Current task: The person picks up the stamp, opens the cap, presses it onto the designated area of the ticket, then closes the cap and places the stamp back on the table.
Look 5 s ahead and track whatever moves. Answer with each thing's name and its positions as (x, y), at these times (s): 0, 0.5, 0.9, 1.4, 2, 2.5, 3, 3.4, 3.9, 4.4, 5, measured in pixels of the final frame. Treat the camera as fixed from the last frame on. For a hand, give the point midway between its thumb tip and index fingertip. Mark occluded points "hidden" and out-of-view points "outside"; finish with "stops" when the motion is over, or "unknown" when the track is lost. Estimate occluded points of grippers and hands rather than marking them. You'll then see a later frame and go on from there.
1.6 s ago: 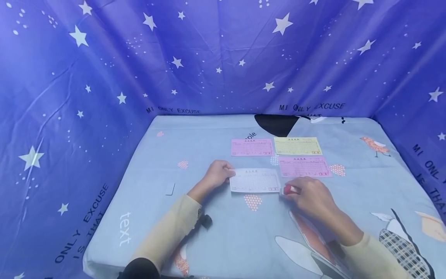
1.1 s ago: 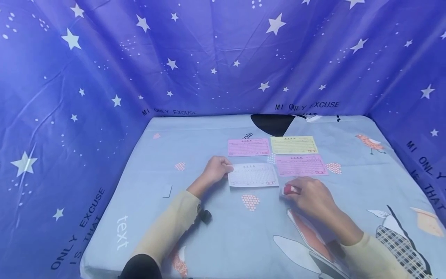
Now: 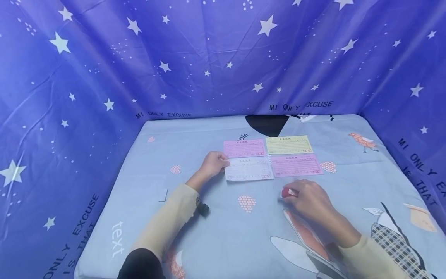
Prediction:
red-topped stamp: (286, 194) (288, 193) (289, 194) (287, 194) (278, 195) (274, 195) (274, 196) (273, 196) stops
left hand: (232, 164) (232, 162) (233, 161) (229, 159) (196, 165) (178, 176) (168, 183) (165, 186) (166, 191) (167, 190) (181, 185)
right hand: (289, 197) (291, 197) (291, 198) (290, 199) (282, 197) (277, 197) (277, 197) (276, 199) (278, 198) (277, 199) (273, 202)

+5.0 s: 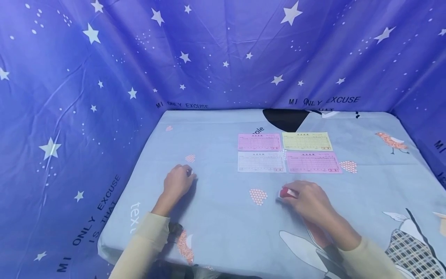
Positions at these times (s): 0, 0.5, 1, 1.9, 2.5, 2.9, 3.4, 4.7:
red-topped stamp: (284, 193) (282, 192) (282, 188) (272, 176) (273, 175) (275, 176) (276, 176) (281, 179)
small clear stamp cap: hidden (213, 175) (235, 179) (255, 179) (258, 179) (260, 179) (263, 180) (270, 182)
left hand: (196, 174) (217, 171) (241, 175) (261, 178) (263, 177) (265, 177) (268, 176) (275, 183)
right hand: (286, 198) (283, 196) (281, 189) (271, 177) (272, 176) (273, 176) (274, 176) (282, 178)

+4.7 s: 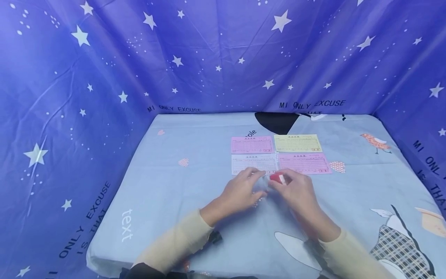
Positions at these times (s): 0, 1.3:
red-topped stamp: (275, 180) (308, 178)
right hand: (276, 179) (312, 181)

